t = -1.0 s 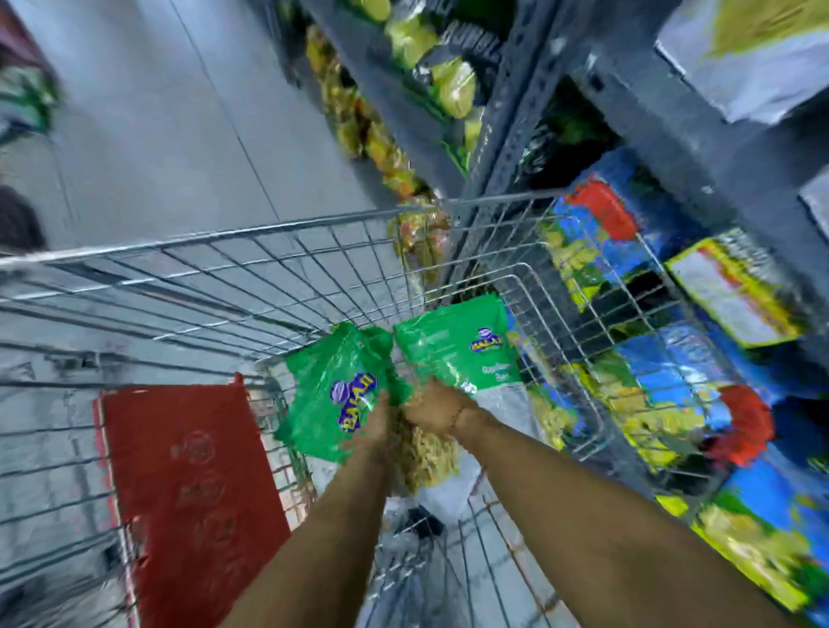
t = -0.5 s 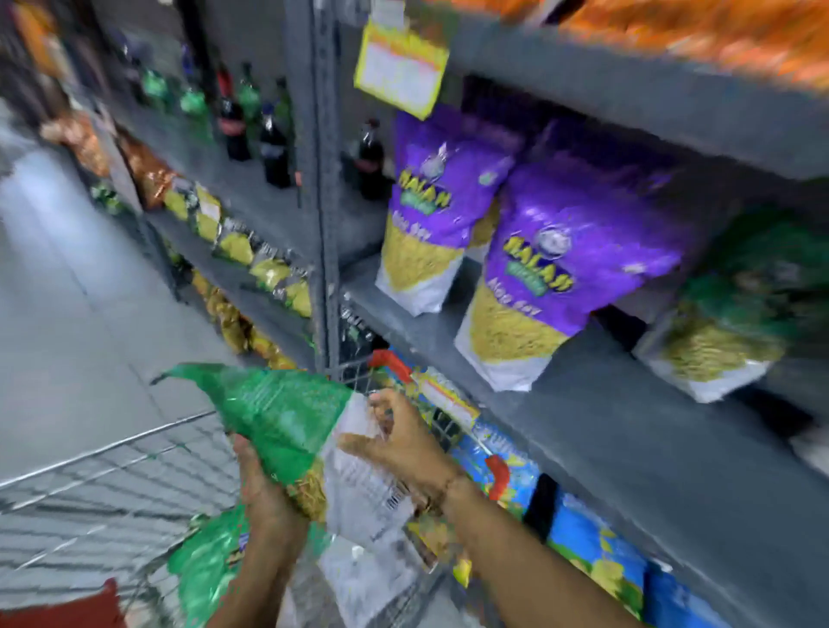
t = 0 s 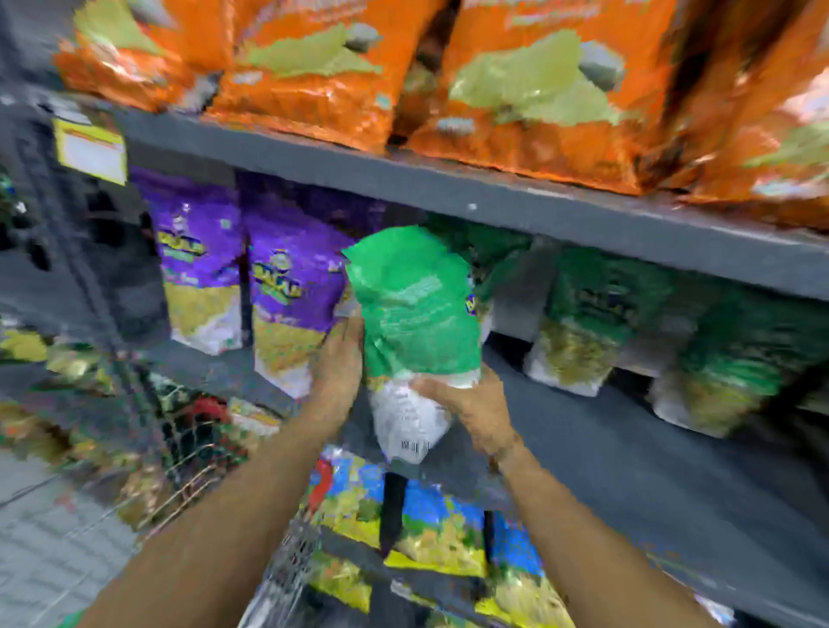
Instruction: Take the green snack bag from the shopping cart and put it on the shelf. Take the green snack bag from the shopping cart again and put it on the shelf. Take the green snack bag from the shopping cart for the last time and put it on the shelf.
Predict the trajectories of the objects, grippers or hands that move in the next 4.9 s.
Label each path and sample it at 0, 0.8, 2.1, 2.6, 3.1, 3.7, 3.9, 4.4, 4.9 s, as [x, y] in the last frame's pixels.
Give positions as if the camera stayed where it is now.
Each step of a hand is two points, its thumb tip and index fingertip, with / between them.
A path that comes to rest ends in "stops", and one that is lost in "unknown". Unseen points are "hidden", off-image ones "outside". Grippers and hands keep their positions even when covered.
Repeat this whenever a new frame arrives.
green Balaji snack bag: [414, 339] [455, 358] hidden [448, 340] stops
green Balaji snack bag: hidden hidden [181, 574] [144, 440] [681, 396] [669, 389] [669, 387] [753, 394] [753, 394]
left hand: [375, 319]/[402, 329] [428, 354]/[414, 353] [189, 599]/[196, 627] [166, 478]/[156, 466] [587, 411]/[585, 403] [590, 373]/[564, 368] [604, 380]/[588, 377] [306, 436]/[328, 460] outside
right hand: [422, 375]/[442, 354] [530, 366]/[514, 385] [213, 564]/[233, 560] [228, 447]/[243, 441] [667, 424]/[668, 420] [691, 424]/[673, 425] [679, 416]/[649, 408] [394, 454]/[381, 473] outside

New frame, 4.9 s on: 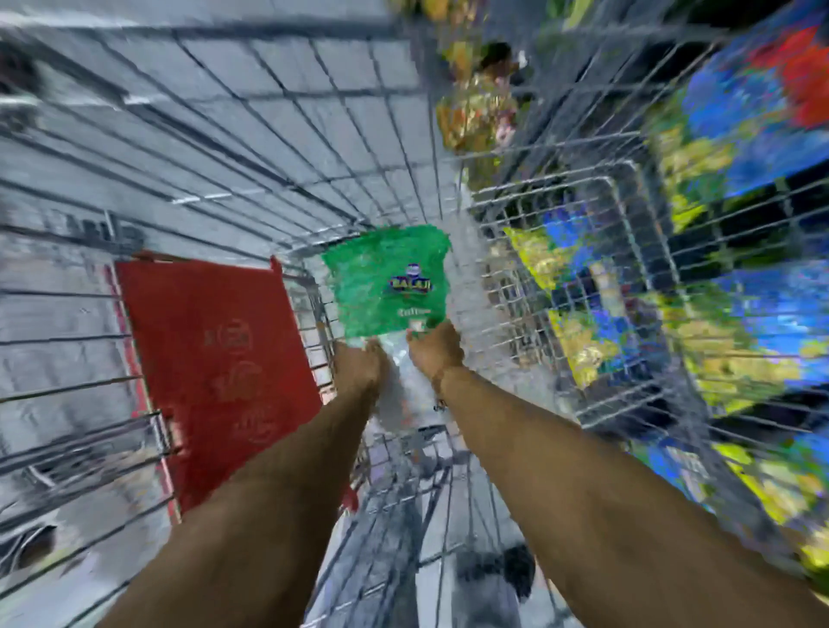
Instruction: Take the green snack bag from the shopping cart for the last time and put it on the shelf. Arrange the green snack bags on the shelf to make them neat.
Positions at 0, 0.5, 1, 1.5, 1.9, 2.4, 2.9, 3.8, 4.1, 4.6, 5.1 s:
green Balaji snack bag: [394, 317] [547, 269] hidden hidden hidden hidden hidden hidden hidden hidden hidden
left hand: [366, 340]/[352, 351] [511, 297]/[456, 278] unknown
right hand: [404, 334]/[425, 331] [617, 321]/[614, 300] unknown

